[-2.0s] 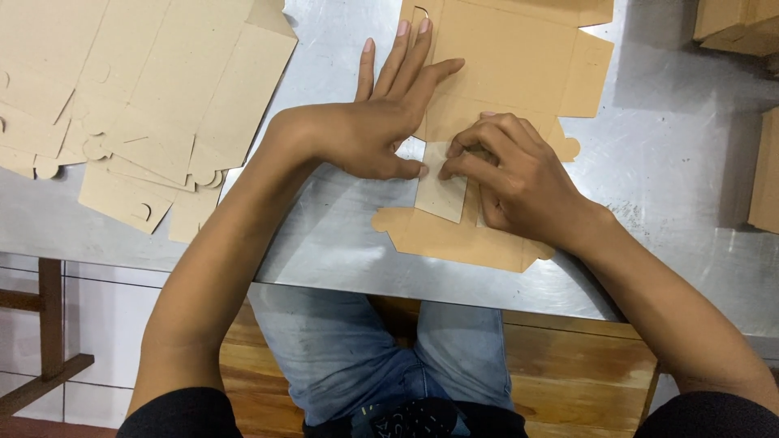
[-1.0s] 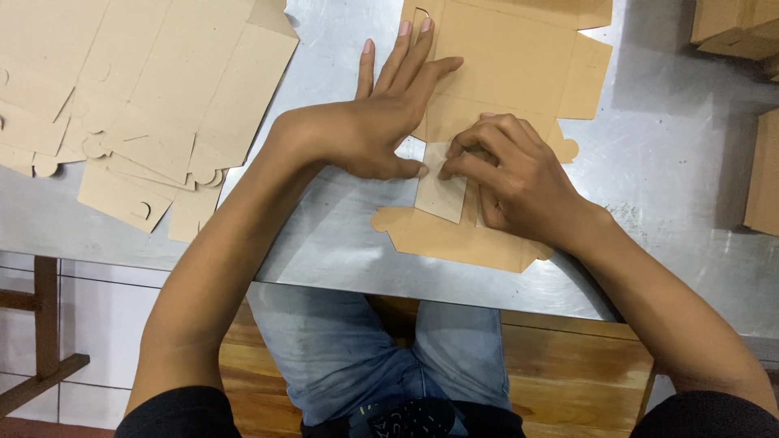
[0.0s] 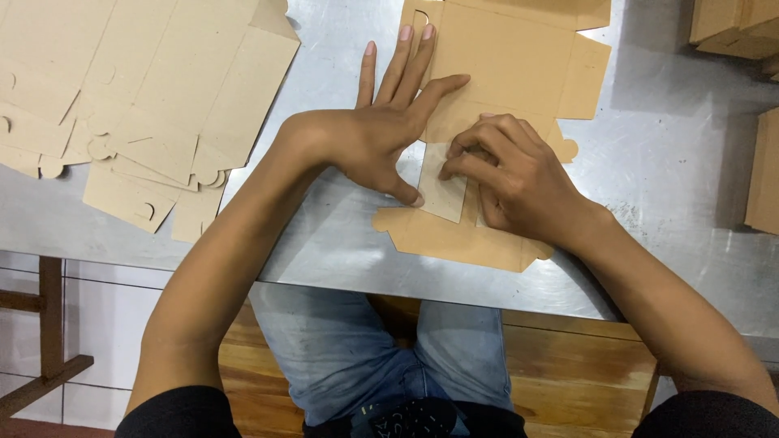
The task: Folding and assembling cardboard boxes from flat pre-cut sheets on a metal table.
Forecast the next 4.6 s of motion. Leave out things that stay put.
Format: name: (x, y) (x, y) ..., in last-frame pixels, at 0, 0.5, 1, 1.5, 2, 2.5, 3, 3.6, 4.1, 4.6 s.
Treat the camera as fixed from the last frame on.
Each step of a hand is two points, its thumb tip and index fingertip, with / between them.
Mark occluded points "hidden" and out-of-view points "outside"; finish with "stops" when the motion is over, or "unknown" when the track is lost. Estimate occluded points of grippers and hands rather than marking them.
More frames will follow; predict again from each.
die-cut cardboard box blank: (499, 100) (503, 105) (496, 116) (504, 104) (519, 50) (405, 114) (409, 121) (380, 108) (371, 105) (382, 108)
left hand: (411, 206)/(462, 78) (413, 171)/(475, 69) (401, 164)/(448, 144) (409, 95)/(426, 89) outside outside (448, 83)/(484, 2) (496, 100)/(499, 25) (477, 119)/(488, 58) (478, 120)/(488, 62)
right hand: (488, 159)/(449, 169) (520, 156)/(481, 175) (551, 174)/(536, 174) (630, 95)/(656, 75) (493, 185)/(498, 137) (686, 105)/(600, 54) (554, 114)/(562, 83) (521, 103)/(510, 87) (484, 179)/(526, 18) (493, 120)/(534, 15)

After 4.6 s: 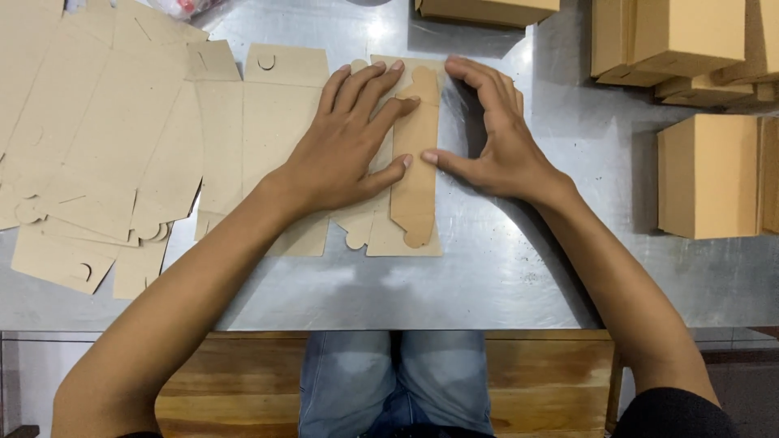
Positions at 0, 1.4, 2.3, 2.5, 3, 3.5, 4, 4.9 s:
die-cut cardboard box blank: (319, 151) (320, 151) (321, 154) (320, 154) (322, 155) (330, 159) (349, 158) (362, 157)
left hand: (410, 157)/(413, 104) (411, 158)/(414, 107) (414, 158)/(416, 107) (388, 150)/(412, 95) (405, 154)/(409, 76) (445, 164)/(420, 65) (466, 181)/(426, 64) (457, 225)/(494, 165)
right hand: (424, 155)/(447, 64) (426, 217)/(450, 57) (433, 128)/(457, 55) (437, 113)/(456, 56) (437, 134)/(451, 64) (460, 155)/(467, 72) (504, 105)/(497, 77) (502, 183)/(493, 172)

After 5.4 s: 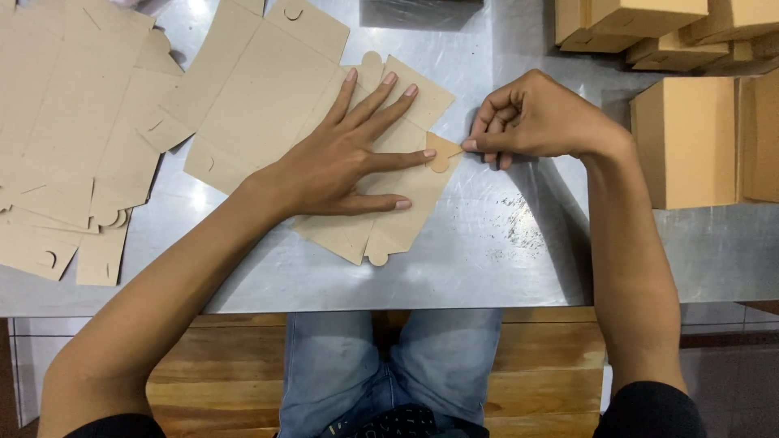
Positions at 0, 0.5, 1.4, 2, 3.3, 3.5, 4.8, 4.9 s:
die-cut cardboard box blank: (310, 134) (308, 132) (310, 133) (309, 132) (309, 136) (306, 137) (293, 134) (294, 135)
left hand: (408, 206)/(438, 158) (408, 206)/(434, 159) (408, 207)/(436, 161) (408, 206)/(435, 159) (365, 274)/(425, 156) (370, 281)/(424, 148) (414, 180)/(386, 87) (414, 180)/(386, 87)
right hand: (460, 150)/(474, 154) (445, 144)/(461, 149) (425, 135)/(451, 143) (429, 137)/(452, 144) (430, 139)/(464, 137) (426, 137)/(462, 135) (415, 213)/(420, 60) (409, 210)/(418, 59)

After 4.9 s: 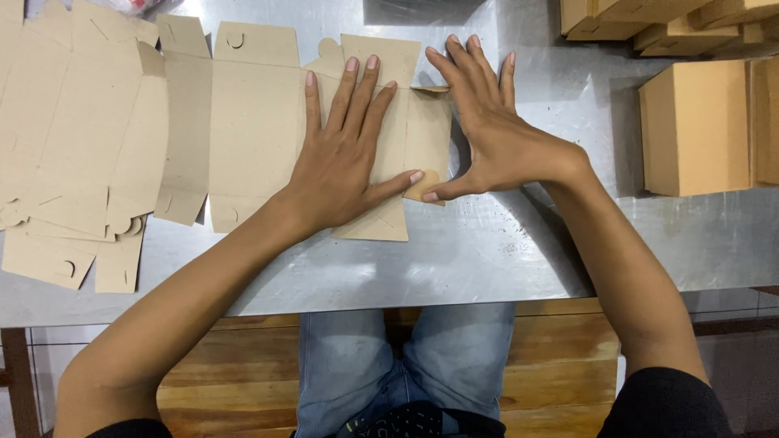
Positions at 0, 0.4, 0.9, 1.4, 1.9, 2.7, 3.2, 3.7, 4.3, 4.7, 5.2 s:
die-cut cardboard box blank: (304, 134) (303, 134) (304, 134) (314, 138) (321, 141) (328, 150) (303, 147) (298, 148) (300, 144) stops
left hand: (425, 174)/(394, 82) (423, 174)/(394, 83) (423, 169)/(387, 77) (432, 163)/(393, 74) (440, 155)/(390, 61) (401, 56)/(400, 59) (379, 58)/(390, 49) (375, 51)/(384, 42) (380, 114)/(358, 103) (388, 161)/(368, 123) (378, 170)/(366, 124)
right hand: (420, 205)/(426, 52) (403, 195)/(436, 45) (419, 208)/(433, 53) (439, 210)/(443, 59) (415, 200)/(459, 47) (458, 143)/(468, 183) (404, 205)/(437, 155) (420, 217)/(400, 177) (410, 177)/(410, 146) (415, 178)/(423, 146) (386, 190)/(429, 143)

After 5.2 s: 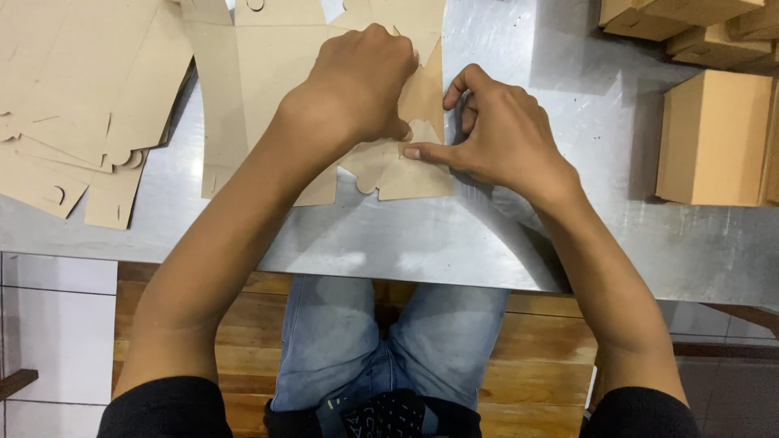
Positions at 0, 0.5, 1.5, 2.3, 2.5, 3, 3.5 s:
left hand: (397, 140)/(391, 90) (419, 129)/(409, 68) (419, 127)/(414, 54) (421, 130)/(414, 58) (421, 129)/(413, 57) (433, 125)/(412, 61) (441, 118)/(414, 62)
right hand: (407, 158)/(457, 115) (412, 160)/(454, 112) (429, 149)/(450, 108) (435, 40)/(459, 42) (426, 37)/(458, 47) (406, 28)/(463, 29) (389, 18)/(458, 53)

